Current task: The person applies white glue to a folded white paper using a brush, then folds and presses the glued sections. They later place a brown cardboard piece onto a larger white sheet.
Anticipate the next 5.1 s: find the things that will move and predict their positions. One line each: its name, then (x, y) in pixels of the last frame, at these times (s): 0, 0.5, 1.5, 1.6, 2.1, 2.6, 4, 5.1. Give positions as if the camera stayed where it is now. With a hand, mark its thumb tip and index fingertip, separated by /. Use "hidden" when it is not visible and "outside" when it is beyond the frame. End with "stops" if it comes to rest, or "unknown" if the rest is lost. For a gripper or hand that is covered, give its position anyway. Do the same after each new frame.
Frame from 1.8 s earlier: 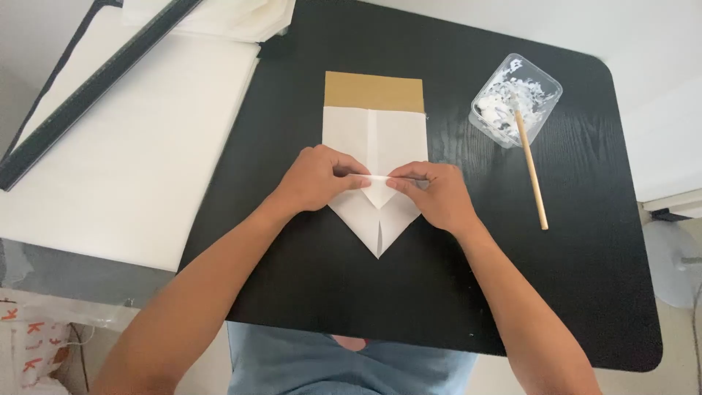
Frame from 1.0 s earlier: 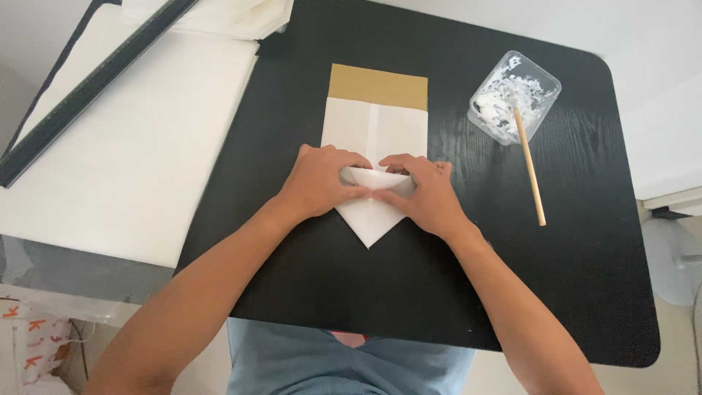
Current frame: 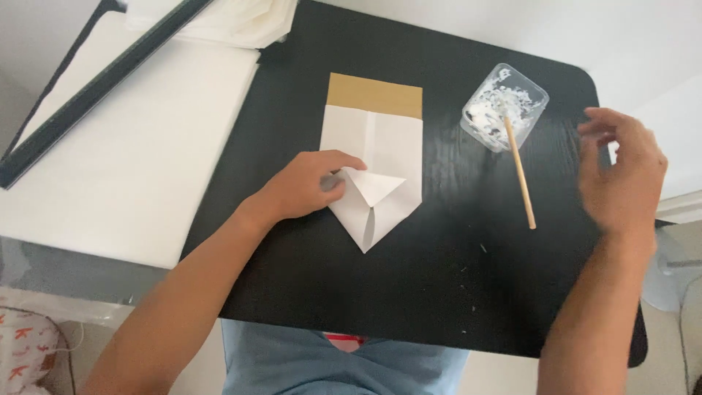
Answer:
wooden-handled glue brush: (519, 163) (558, 133) (561, 131) (557, 131) (552, 135) (606, 136) (604, 78) (609, 94)
left hand: (341, 181)/(363, 170) (346, 169)/(351, 170) stops
right hand: (595, 145)/(589, 115) (552, 133)/(541, 139) (549, 125)/(548, 125) (544, 126)/(542, 124) (541, 130)/(535, 130) (592, 128)/(582, 134) (580, 96)/(565, 113) (658, 84)/(639, 89)

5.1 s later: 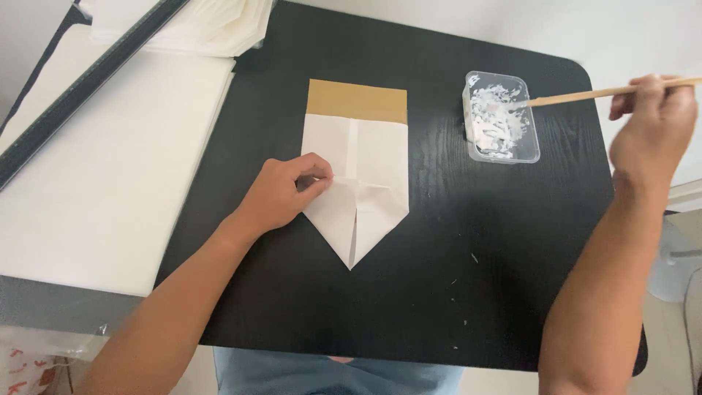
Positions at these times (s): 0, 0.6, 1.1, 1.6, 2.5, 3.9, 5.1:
wooden-handled glue brush: (603, 93) (631, 86) (605, 82) (493, 287) (423, 275) (533, 253) (513, 215)
right hand: (656, 80)/(635, 85) (687, 84)/(668, 92) (659, 68)/(649, 75) (474, 272)/(466, 280) (407, 258)/(399, 257) (514, 241)/(506, 239) (484, 206)/(476, 202)

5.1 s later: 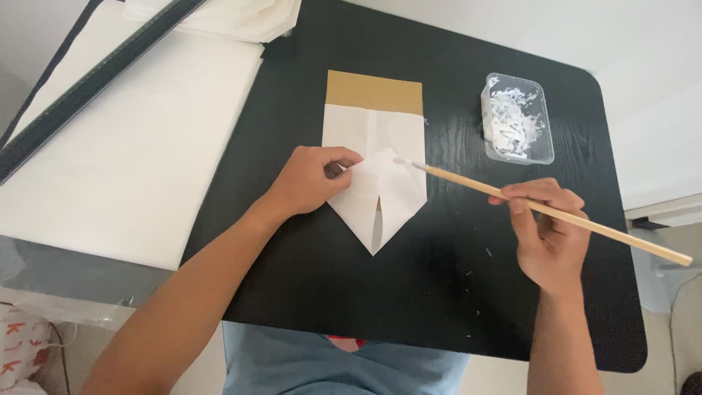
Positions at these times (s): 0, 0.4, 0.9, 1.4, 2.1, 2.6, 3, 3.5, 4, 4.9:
wooden-handled glue brush: (540, 207) (566, 184) (576, 155) (568, 169) (534, 186) (540, 185) (554, 203) (429, 280) (423, 269) (543, 176)
left hand: (346, 172)/(362, 166) (368, 188)/(374, 166) (405, 172)/(401, 176) (388, 163)/(387, 163) (386, 160)/(389, 161) (384, 160)/(388, 160) (355, 171)/(360, 162) (335, 174)/(352, 176) (334, 173)/(353, 171) (343, 172)/(358, 168)
right hand: (512, 198)/(503, 194) (573, 176)/(562, 180) (588, 148)/(573, 155) (577, 166)/(570, 166) (524, 184)/(518, 177) (529, 182)/(522, 176) (549, 201)/(544, 198) (425, 274)/(416, 266) (418, 264)/(412, 252) (547, 193)/(537, 170)

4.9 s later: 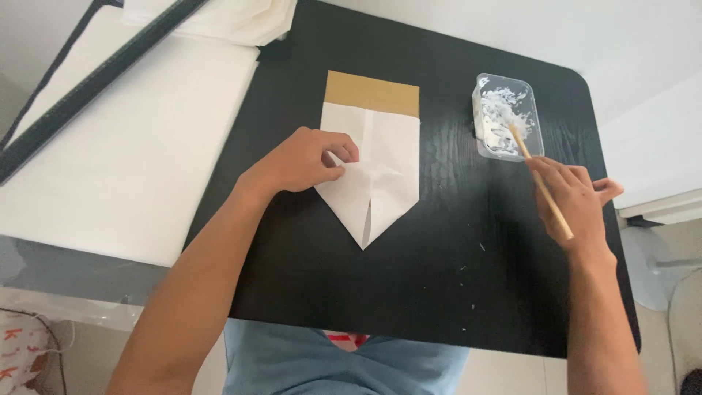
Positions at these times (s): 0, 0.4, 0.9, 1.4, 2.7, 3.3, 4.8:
left hand: (338, 168)/(353, 165) (347, 170)/(355, 163) (350, 171)/(359, 167) (358, 178)/(364, 173) (368, 189)/(372, 168) (367, 179)/(368, 166) (327, 217)/(335, 206)
right hand: (538, 186)/(528, 165) (569, 176)/(573, 143) (399, 182)/(389, 169) (393, 179)/(384, 175) (375, 192)/(381, 166) (394, 167)/(385, 166) (409, 235)/(401, 222)

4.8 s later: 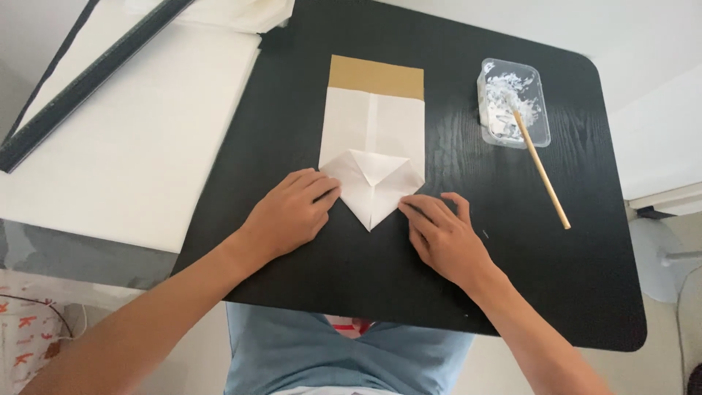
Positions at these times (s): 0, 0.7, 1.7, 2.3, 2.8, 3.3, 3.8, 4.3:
folded white paper bag with brown cardboard insert: (373, 137) (372, 139) (370, 138) (372, 143) (373, 141) (373, 141) (370, 152) (372, 240)
left hand: (328, 205)/(336, 194) (321, 200)/(333, 191) (309, 190)/(326, 185) (341, 191)/(351, 194) (399, 190)/(401, 195) (400, 191)/(401, 193) (338, 237)/(337, 228) (337, 336)/(341, 327)
right hand: (411, 222)/(402, 210) (408, 215)/(391, 207) (372, 229)/(358, 216) (433, 231)/(413, 213) (433, 229)/(415, 208) (403, 240)/(386, 236) (405, 248)/(394, 231) (394, 335)/(400, 333)

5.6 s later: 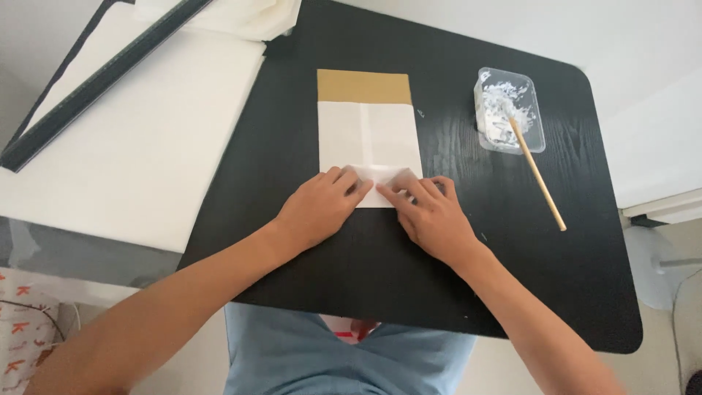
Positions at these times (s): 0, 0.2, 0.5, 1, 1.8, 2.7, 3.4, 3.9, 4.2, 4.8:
wooden-handled glue brush: (531, 162) (531, 162) (531, 162) (531, 162) (531, 162) (531, 162) (531, 162) (531, 162) (531, 162) (551, 148)
left hand: (359, 196)/(364, 189) (358, 191)/(364, 182) (356, 190)/(365, 180) (384, 179)/(385, 167) (381, 176)/(382, 162) (356, 188)/(355, 190) (359, 200)/(358, 204) (348, 200)/(339, 208) (342, 195)/(333, 206) (333, 188)/(331, 198)
right hand: (401, 203)/(385, 193) (401, 198)/(380, 182) (400, 198)/(378, 179) (392, 188)/(391, 180) (392, 186)/(393, 177) (399, 190)/(399, 190) (390, 215)/(381, 204) (419, 202)/(408, 201) (476, 183)/(462, 178) (540, 148)/(536, 140)

